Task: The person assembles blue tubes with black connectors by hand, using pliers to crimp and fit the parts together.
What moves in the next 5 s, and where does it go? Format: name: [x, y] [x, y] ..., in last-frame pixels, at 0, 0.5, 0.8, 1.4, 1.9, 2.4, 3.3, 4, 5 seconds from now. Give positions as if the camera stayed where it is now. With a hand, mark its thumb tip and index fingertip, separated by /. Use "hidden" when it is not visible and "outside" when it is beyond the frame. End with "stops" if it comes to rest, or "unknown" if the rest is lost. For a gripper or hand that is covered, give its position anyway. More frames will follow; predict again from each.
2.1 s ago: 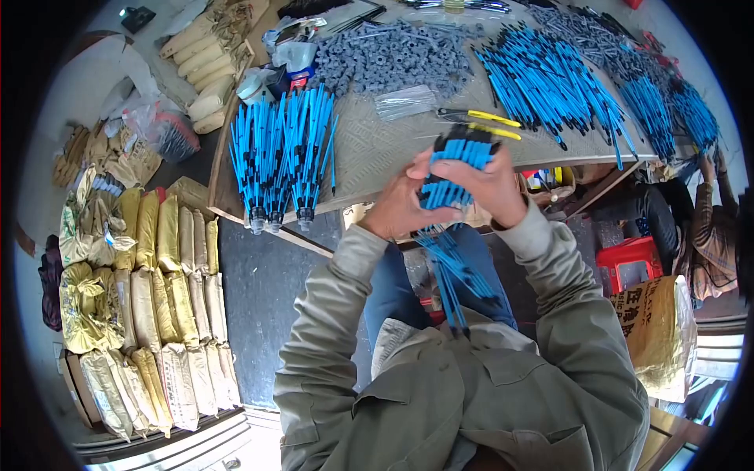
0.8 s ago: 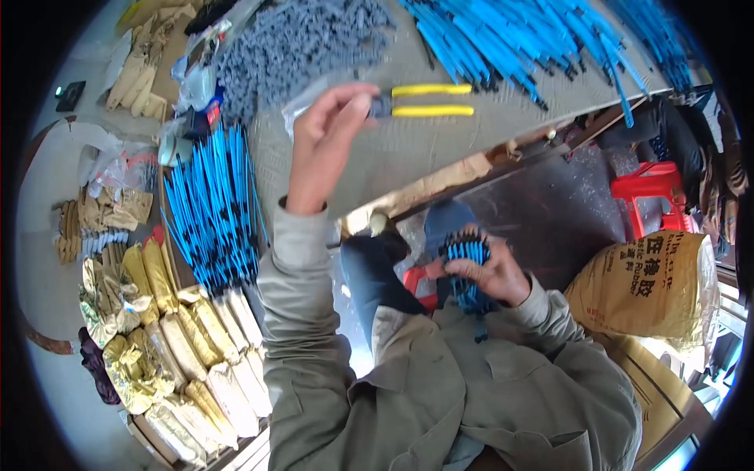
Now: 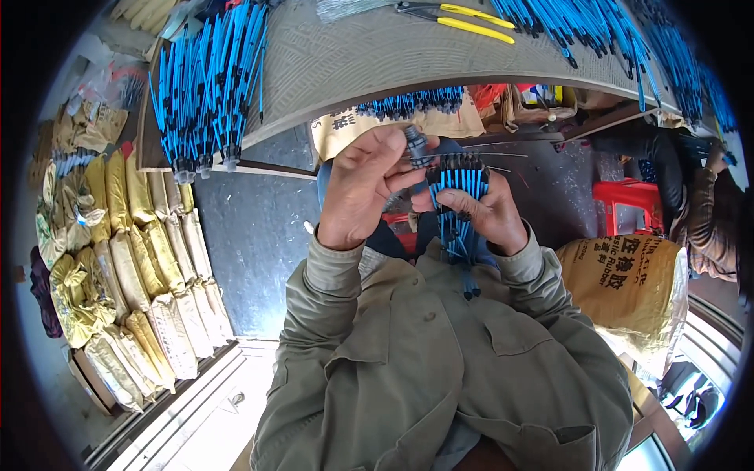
bundle of blue tubes with black connectors: [458, 206] [459, 207] [461, 203] [465, 202] [468, 205] [467, 210] [455, 207] [441, 198] [449, 198]
grey plastic hub: [416, 146] [419, 151] [425, 147] [430, 144] [432, 151] [429, 158] [423, 166] [402, 157] [406, 164]
left hand: [388, 130]/[410, 129] [411, 160]/[409, 133] [426, 178]/[410, 131] [430, 174]/[420, 125] [434, 186]/[420, 133] [442, 185]/[422, 138] [435, 190]/[414, 143] [398, 175]/[397, 143] [397, 180]/[395, 149]
right hand: [438, 196]/[429, 176] [443, 195]/[431, 163] [446, 195]/[437, 174] [444, 192]/[441, 169] [444, 195]/[441, 178] [442, 207]/[441, 178] [503, 187]/[493, 159] [433, 190]/[439, 159] [431, 202]/[435, 166]

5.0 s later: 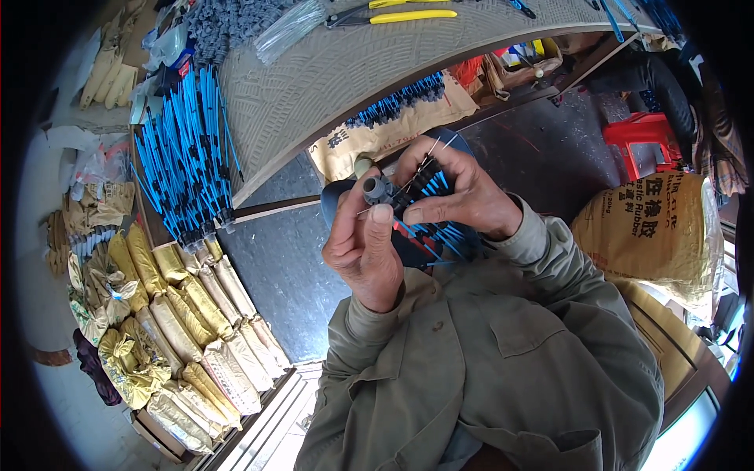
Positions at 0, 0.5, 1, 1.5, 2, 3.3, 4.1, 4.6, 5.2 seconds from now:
bundle of blue tubes with black connectors: [429, 212] [423, 216] [424, 220] [431, 221] [432, 227] [451, 232] [465, 243] [479, 214] [426, 199]
grey plastic hub: [377, 190] [370, 198] [372, 204] [382, 214] [382, 221] [438, 253] [452, 265] [441, 214] [380, 187]
left hand: [371, 210]/[363, 176] [364, 217]/[365, 180] [361, 224]/[377, 182] [374, 233]/[375, 190] [363, 237]/[388, 196] [410, 277]/[437, 234] [472, 285]/[459, 249] [450, 255]/[420, 171] [388, 199]/[376, 164]
right hand: [410, 223]/[406, 183] [413, 227]/[407, 198] [415, 225]/[401, 202] [416, 225]/[413, 197] [422, 240]/[420, 213] [454, 264]/[446, 238] [469, 276]/[454, 251] [450, 258]/[465, 226] [415, 216]/[426, 188]

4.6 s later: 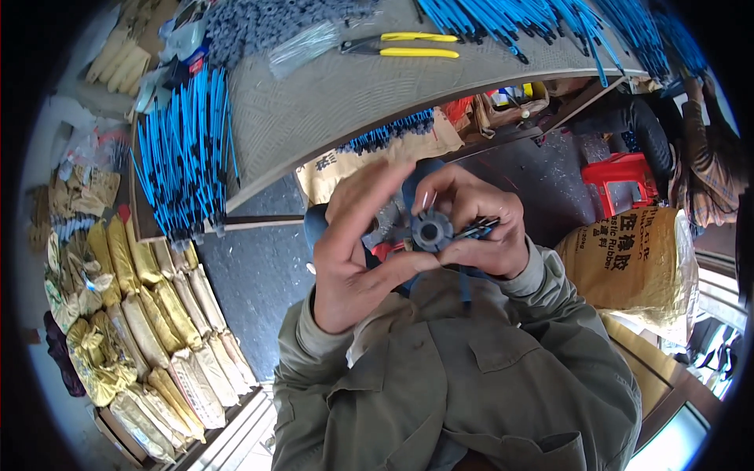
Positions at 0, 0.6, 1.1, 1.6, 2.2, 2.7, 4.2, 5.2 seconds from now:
bundle of blue tubes with black connectors: [465, 233] [417, 218] [416, 217] [421, 233] [413, 235] [396, 235] [406, 235] [415, 239]
grey plastic hub: [431, 231] [375, 203] [372, 193] [375, 201] [378, 208] [353, 223] [365, 241] [381, 254]
left hand: [439, 267]/[420, 189] [382, 215]/[374, 182] [374, 210]/[373, 177] [377, 215]/[371, 185] [382, 223]/[372, 190] [370, 231]/[360, 199] [380, 254]/[367, 214] [409, 271]/[388, 227]
right hand: [437, 271]/[452, 243] [405, 234]/[417, 209] [407, 226]/[404, 208] [415, 223]/[405, 198] [406, 243]/[404, 212] [399, 253]/[394, 216] [425, 258]/[403, 225] [428, 276]/[410, 265]

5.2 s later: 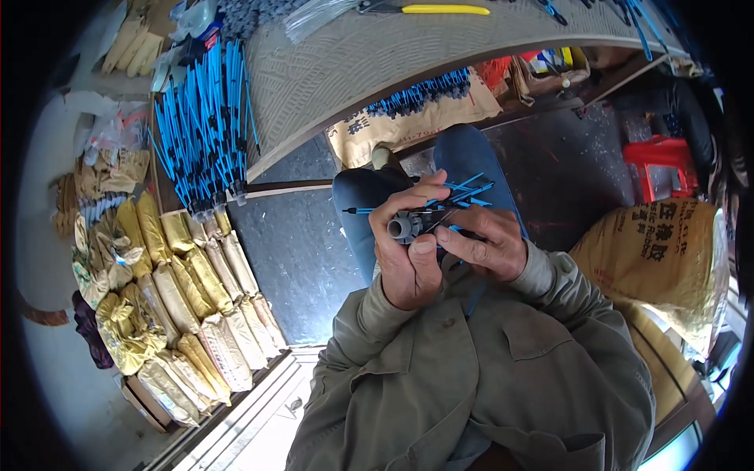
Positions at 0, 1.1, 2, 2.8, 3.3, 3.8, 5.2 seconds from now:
bundle of blue tubes with black connectors: [442, 212] [431, 221] [442, 221] [335, 244] [328, 268] [319, 257] [311, 281]
grey plastic hub: [403, 227] [381, 230] [400, 237] [274, 265] [320, 278] [313, 263] [309, 295]
yellow-handled pliers: [422, 7] [422, 7] [422, 7] [422, 7] [429, 35] [347, 178] [368, 269]
left hand: [432, 247]/[412, 198] [399, 245]/[394, 202] [442, 228]/[412, 209] [311, 233]/[283, 235] [337, 263]/[315, 261] [329, 253]/[302, 244] [354, 326]/[324, 265]
right hand: [456, 252]/[434, 241] [452, 238]/[437, 216] [465, 240]/[451, 225] [458, 19]/[461, 13] [428, 66]/[425, 56] [338, 151]/[312, 167] [422, 287]/[363, 236]

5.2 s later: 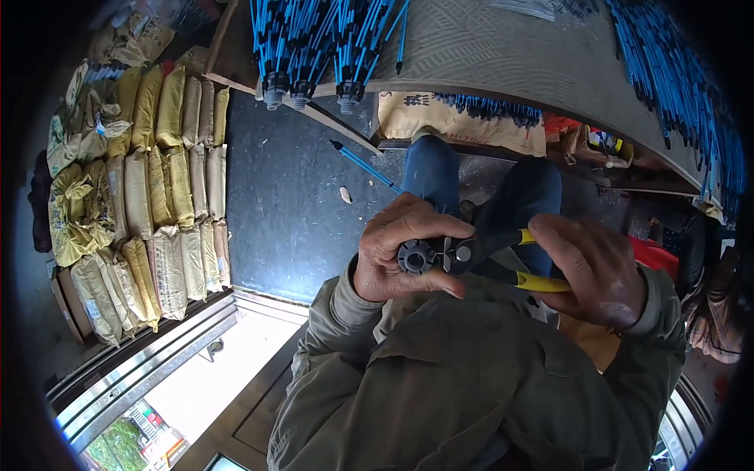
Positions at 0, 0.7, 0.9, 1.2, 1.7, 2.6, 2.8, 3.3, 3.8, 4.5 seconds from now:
bundle of blue tubes with black connectors: [426, 241] [441, 249] [430, 234] [438, 232] [436, 232] [475, 238] [453, 224] [404, 272] [417, 278] [410, 246]
grey plastic hub: [415, 257] [430, 259] [419, 245] [421, 243] [421, 237] [529, 276] [493, 256] [358, 334] [390, 301] [383, 251]
yellow-handled pliers: [512, 256] [521, 269] [511, 249] [511, 234] [503, 280] [528, 191] [513, 177] [504, 139] [404, 183] [515, 209]
left hand: [456, 308]/[466, 231] [457, 310]/[481, 241] [460, 298]/[469, 226] [463, 296]/[465, 215] [424, 309]/[465, 213] [391, 295]/[322, 155] [427, 296]/[430, 143] [424, 313]/[414, 265] [443, 286]/[431, 245] [442, 246]/[428, 227]
right hand: [539, 289]/[537, 224] [562, 299]/[516, 265] [549, 292]/[521, 246] [541, 245]/[546, 217] [549, 303]/[540, 328] [504, 230]/[487, 222] [485, 223]/[470, 217] [483, 170]/[482, 146] [436, 214]/[416, 190] [515, 172]/[524, 196]

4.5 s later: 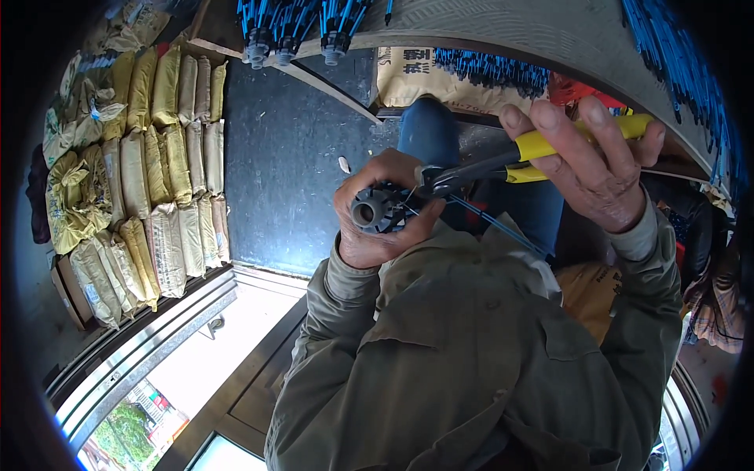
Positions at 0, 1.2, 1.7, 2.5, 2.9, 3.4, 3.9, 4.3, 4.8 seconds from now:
bundle of blue tubes with black connectors: [403, 206] [414, 229] [409, 214] [414, 199] [421, 202] [406, 196] [417, 191] [413, 191] [396, 202]
grey plastic hub: [373, 211] [384, 237] [378, 223] [386, 205] [398, 210] [378, 207] [388, 194] [370, 189] [350, 211]
yellow-handled pliers: [518, 159] [504, 234] [503, 222] [504, 199] [511, 184] [493, 179] [497, 169] [492, 176] [472, 196]
left hand: [439, 207]/[422, 185] [442, 281]/[444, 199] [439, 284]/[441, 198] [447, 264]/[444, 179] [459, 260]/[442, 171] [444, 252]/[421, 165] [456, 236]/[431, 159] [443, 232]/[416, 155] [417, 267]/[398, 177]
right hand: [519, 128]/[528, 141] [560, 291]/[528, 223] [572, 256]/[528, 221] [546, 236]/[518, 186] [556, 188]/[533, 157] [542, 175]/[518, 145] [545, 169]/[554, 150] [530, 199]/[540, 170] [499, 225]/[501, 193]

